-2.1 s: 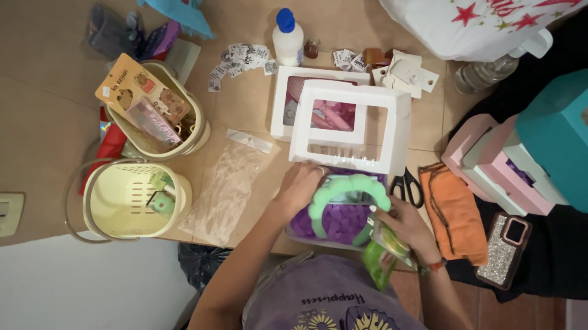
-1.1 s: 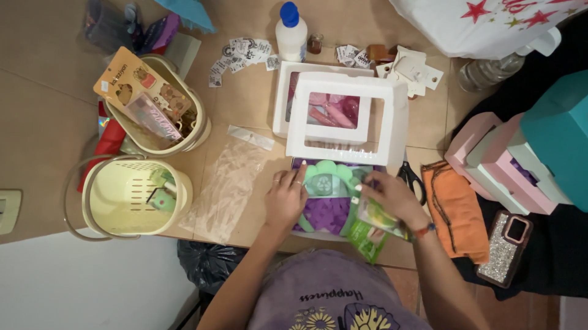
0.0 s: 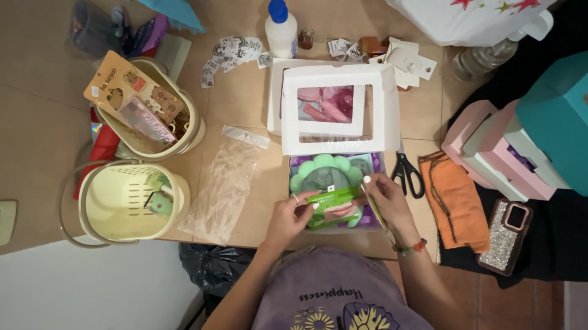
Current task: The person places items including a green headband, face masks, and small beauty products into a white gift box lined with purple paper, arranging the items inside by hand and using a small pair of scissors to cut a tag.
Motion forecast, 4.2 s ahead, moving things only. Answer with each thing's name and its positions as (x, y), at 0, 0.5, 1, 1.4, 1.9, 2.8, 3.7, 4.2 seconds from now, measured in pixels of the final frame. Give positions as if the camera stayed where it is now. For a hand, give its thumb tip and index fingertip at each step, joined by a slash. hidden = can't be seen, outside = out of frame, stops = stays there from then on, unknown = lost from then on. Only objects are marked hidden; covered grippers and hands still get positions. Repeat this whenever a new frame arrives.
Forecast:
green lip mask packet: (334, 207) (327, 207) (325, 211) (329, 210) (351, 196) (334, 198) (332, 205) (334, 205)
silver and yellow mask packet: (378, 209) (386, 208) (412, 245) (393, 244) stops
left hand: (315, 209)/(321, 196) (303, 201)/(311, 190) (302, 204)/(310, 194) (306, 204)/(311, 194) (305, 201)/(312, 193) (309, 215)/(308, 215) (326, 217)/(327, 202) (326, 215)/(327, 203)
right hand: (365, 178)/(361, 184) (397, 185)/(399, 173) (396, 204)/(390, 193) (363, 206)/(362, 188) (375, 198)/(373, 190) (355, 197)/(353, 187) (351, 203)/(363, 189) (350, 199)/(361, 193)

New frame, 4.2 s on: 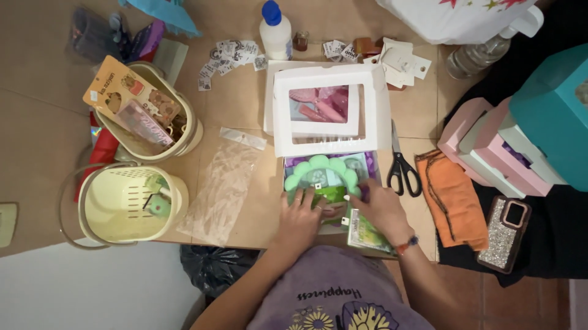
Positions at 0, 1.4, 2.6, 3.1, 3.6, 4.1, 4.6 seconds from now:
green lip mask packet: (329, 204) (328, 209) (328, 209) (328, 209) (328, 209) (317, 201) (323, 206)
silver and yellow mask packet: (367, 231) (313, 188) (392, 193) (359, 200) (359, 198) (355, 194) (354, 199)
left hand: (322, 215)/(323, 202) (293, 186)/(291, 178) (343, 176)/(351, 175) (336, 176)/(349, 174) (352, 173)/(354, 172) (343, 215)/(348, 212) (338, 214)/(339, 195)
right hand: (346, 198)/(357, 192) (359, 204)/(364, 193) (408, 202)/(410, 192) (373, 208)/(371, 196) (355, 207)/(370, 188) (381, 201)/(375, 184) (369, 208)/(372, 178)

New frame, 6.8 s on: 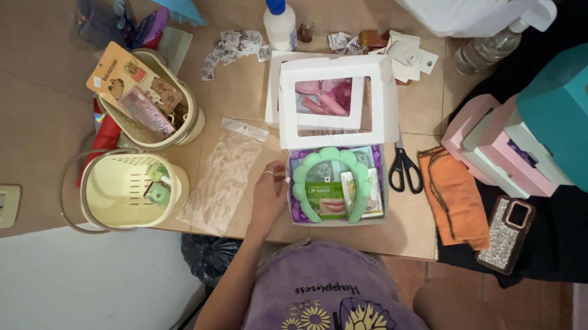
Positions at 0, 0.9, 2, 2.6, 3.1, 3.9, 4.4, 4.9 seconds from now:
green lip mask packet: (325, 200) (330, 198) (332, 202) (330, 189) (319, 178) (334, 214) (332, 192) (331, 202)
silver and yellow mask packet: (362, 193) (356, 192) (380, 186) (360, 203) (362, 197) (390, 191) (399, 207) (397, 224)
left hand: (285, 180)/(282, 161) (323, 189)/(331, 180) (317, 188)/(324, 183) (327, 182)/(329, 179) (297, 166)/(301, 160) (333, 218)/(336, 194) (319, 193)/(327, 178) (322, 208)/(323, 187)
right hand: outside/(497, 320) (374, 196)/(368, 166) (399, 174)/(394, 164) (370, 188)/(373, 171) (373, 185)/(380, 169) (414, 189)/(428, 182) (424, 201)/(435, 197) (407, 201)/(413, 195)

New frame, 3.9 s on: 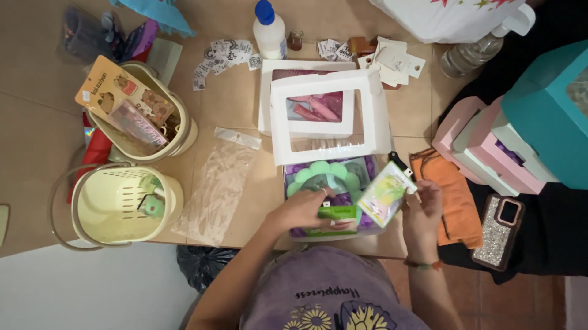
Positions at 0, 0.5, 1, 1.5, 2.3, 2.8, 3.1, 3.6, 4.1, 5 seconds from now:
green lip mask packet: (333, 220) (329, 197) (329, 208) (321, 219) stops
silver and yellow mask packet: (386, 194) (396, 210) (394, 226) (380, 222) (360, 213) (355, 214) (350, 214) (291, 182) (286, 186) (354, 206)
left hand: (331, 223)/(333, 199) (317, 199)/(324, 184) (320, 214)/(320, 193) (313, 223)/(308, 197) (287, 194)/(287, 171) (316, 205)/(318, 190) (324, 208)/(321, 180) (272, 185)/(266, 169) (266, 188)/(259, 174) (310, 198)/(313, 181)
right hand: (409, 191)/(422, 184) (420, 202)/(430, 198) (403, 203)/(408, 197) (396, 202)/(399, 189) (388, 199)/(386, 186) (375, 207)/(377, 188) (371, 205)/(377, 186) (368, 200)/(374, 186) (361, 202)/(368, 185) (369, 204)/(371, 184)

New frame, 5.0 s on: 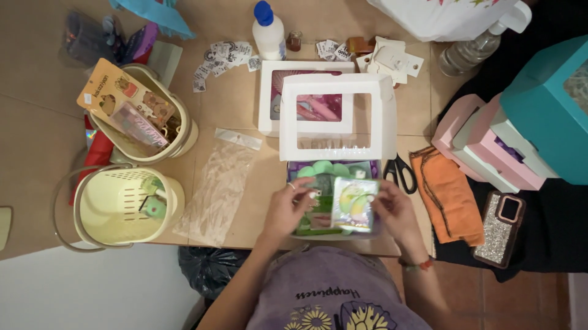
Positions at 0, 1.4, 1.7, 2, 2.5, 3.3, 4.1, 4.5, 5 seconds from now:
green lip mask packet: (318, 216) (327, 212) (326, 212) (328, 210) (328, 209) (269, 198) (258, 194) (265, 196) (257, 204)
silver and yellow mask packet: (355, 204) (377, 189) (386, 190) (378, 197) (378, 198) (375, 200) (323, 180) (281, 185) (250, 182)
left hand: (311, 196)/(313, 179) (310, 200)/(309, 200) (311, 215)/(310, 189) (313, 214)/(311, 190) (315, 210)/(304, 189) (246, 197)/(248, 190) (233, 188)/(238, 185) (242, 193)/(244, 187) (248, 205)/(242, 190)
right hand: (370, 201)/(371, 182) (396, 189)/(401, 176) (403, 189)/(409, 177) (399, 192)/(401, 180) (397, 193)/(398, 182) (397, 193)/(394, 187) (335, 186)/(350, 169) (295, 189)/(302, 158) (292, 191)/(301, 165)

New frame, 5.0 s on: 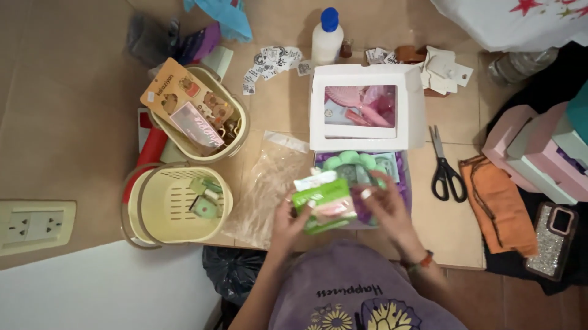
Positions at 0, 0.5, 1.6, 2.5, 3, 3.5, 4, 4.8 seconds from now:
green scalloped headband: (354, 180) (354, 181) (263, 185) (269, 187) stops
green lip mask packet: (325, 206) (305, 196) (281, 220) (321, 205) (340, 206) (304, 200) (302, 189) (370, 199)
silver and yellow mask packet: (316, 184) (299, 175) (266, 191) (321, 179) (344, 181) (344, 186) (339, 183) (329, 186)
left hand: (315, 207)/(307, 192) (292, 191)/(290, 182) (267, 211)/(262, 192) (317, 197)/(315, 188) (329, 200)/(330, 181) (291, 197)/(290, 176) (282, 190)/(279, 173) (320, 194)/(325, 172)
right hand: (365, 194)/(371, 169) (378, 188)/(389, 164) (297, 182)/(290, 165) (355, 196)/(355, 192) (368, 191)/(364, 178) (363, 185)/(360, 178) (359, 181)/(357, 173) (387, 190)/(382, 174)

